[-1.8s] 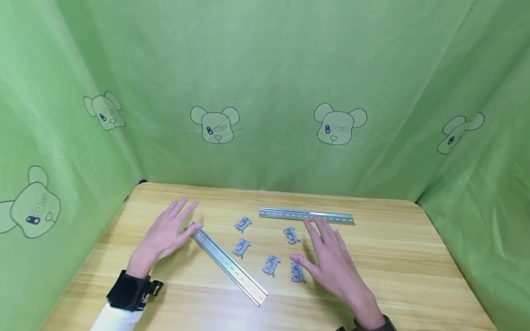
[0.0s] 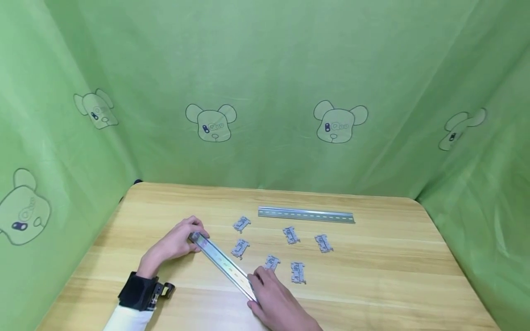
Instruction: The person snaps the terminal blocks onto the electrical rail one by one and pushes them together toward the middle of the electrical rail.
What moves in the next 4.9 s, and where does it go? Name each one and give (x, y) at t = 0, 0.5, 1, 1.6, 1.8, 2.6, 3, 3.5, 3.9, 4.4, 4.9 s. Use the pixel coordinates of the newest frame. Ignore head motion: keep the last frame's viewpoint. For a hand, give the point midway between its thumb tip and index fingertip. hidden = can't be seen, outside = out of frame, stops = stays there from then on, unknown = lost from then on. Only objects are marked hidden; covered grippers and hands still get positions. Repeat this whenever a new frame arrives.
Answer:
silver metal DIN rail: (226, 266) (233, 273) (246, 284) (270, 293) (276, 291) (276, 276) (275, 272) stops
gray terminal block: (323, 243) (323, 243) (323, 243) (323, 243) (323, 243) (323, 243) (323, 243) (323, 243) (323, 243) (323, 243) (329, 253)
gray terminal block: (297, 272) (297, 272) (297, 272) (297, 272) (297, 272) (296, 261) (294, 257) stops
gray terminal block: (271, 264) (271, 264) (271, 264) (271, 264) (271, 264) (269, 256) (269, 253) stops
left hand: (218, 243) (216, 252) (226, 267) (245, 281) (251, 281) (250, 271) (249, 266) stops
right hand: (259, 285) (271, 292) (287, 300) (317, 294) (325, 291) (329, 279) (328, 275) (327, 271) (337, 240) (334, 243) (339, 251)

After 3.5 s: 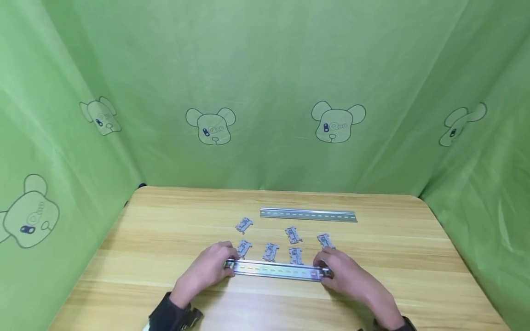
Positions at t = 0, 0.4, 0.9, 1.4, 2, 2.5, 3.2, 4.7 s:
gray terminal block: (325, 241) (325, 241) (325, 242) (331, 252) (333, 269) (333, 271) (335, 271) (327, 271)
right hand: (329, 270) (339, 239) (336, 242) (341, 250) (345, 268) (345, 271) (346, 272) (335, 272)

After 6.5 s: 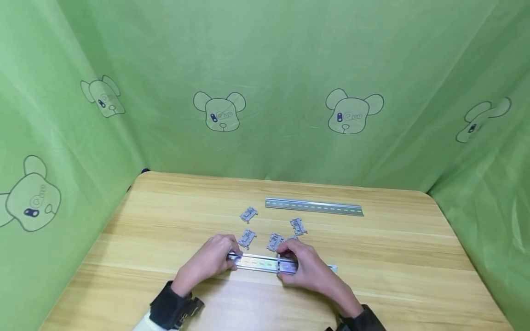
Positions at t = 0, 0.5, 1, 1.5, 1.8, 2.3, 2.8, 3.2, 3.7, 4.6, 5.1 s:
gray terminal block: (292, 238) (292, 238) (292, 238) (292, 238) (292, 238) (287, 244) (296, 241) (315, 245) (336, 255) (342, 270) (341, 270)
right hand: (290, 263) (284, 264) (283, 262) (307, 239) (303, 241) (300, 239) (307, 238) (325, 242) (346, 252) (353, 271) (353, 271)

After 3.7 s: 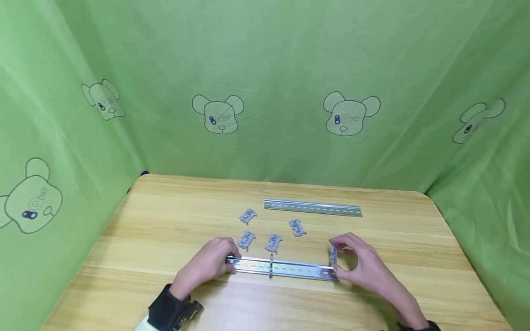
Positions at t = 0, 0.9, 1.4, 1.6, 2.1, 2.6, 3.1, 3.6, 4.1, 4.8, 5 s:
gray terminal block: (334, 256) (340, 271) (340, 270) (339, 271) (332, 270) (313, 268) (297, 267) (283, 265) (276, 265) stops
right hand: (344, 253) (351, 272) (352, 272) (352, 272) (342, 271) (325, 269) (309, 267) (294, 265) (287, 263) (288, 263) (293, 255)

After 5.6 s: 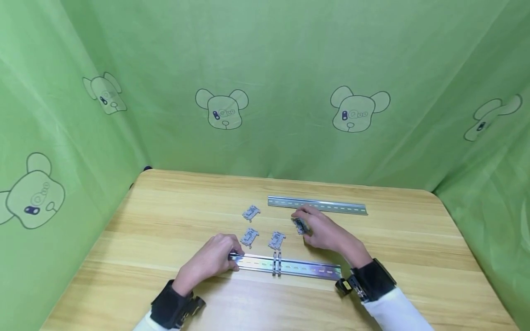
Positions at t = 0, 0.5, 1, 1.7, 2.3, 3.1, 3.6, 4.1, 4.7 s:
gray terminal block: (300, 225) (300, 227) (309, 232) (339, 256) (343, 271) (338, 271) (327, 270) (308, 268) (290, 266)
right hand: (311, 225) (309, 227) (317, 230) (350, 256) (354, 270) (350, 272) (339, 270) (321, 267) (302, 264)

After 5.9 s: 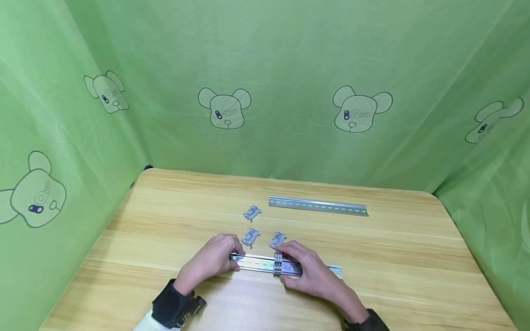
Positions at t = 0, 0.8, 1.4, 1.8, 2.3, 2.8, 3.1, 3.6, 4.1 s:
silver metal DIN rail: (286, 267) (286, 266) (287, 266) (287, 266) (287, 266) (286, 267) (286, 264) (286, 256) (286, 247)
gray terminal block: (276, 264) (275, 262) (277, 262) (278, 263) (278, 262) (278, 264) (278, 262) (278, 254) (278, 245)
gray terminal block: (278, 264) (278, 262) (279, 262) (280, 263) (281, 262) (280, 265) (280, 262) (280, 254) (280, 245)
gray terminal block: (281, 265) (280, 263) (282, 263) (283, 263) (284, 263) (283, 265) (283, 262) (283, 254) (283, 245)
gray terminal block: (277, 239) (277, 239) (277, 239) (277, 239) (277, 239) (277, 239) (277, 239) (277, 235) (277, 228)
gray terminal block: (250, 237) (250, 237) (250, 237) (250, 237) (250, 237) (250, 237) (250, 237) (252, 233) (252, 225)
left hand: (256, 259) (256, 259) (256, 259) (255, 259) (256, 260) (256, 259) (257, 256) (258, 248) (259, 240)

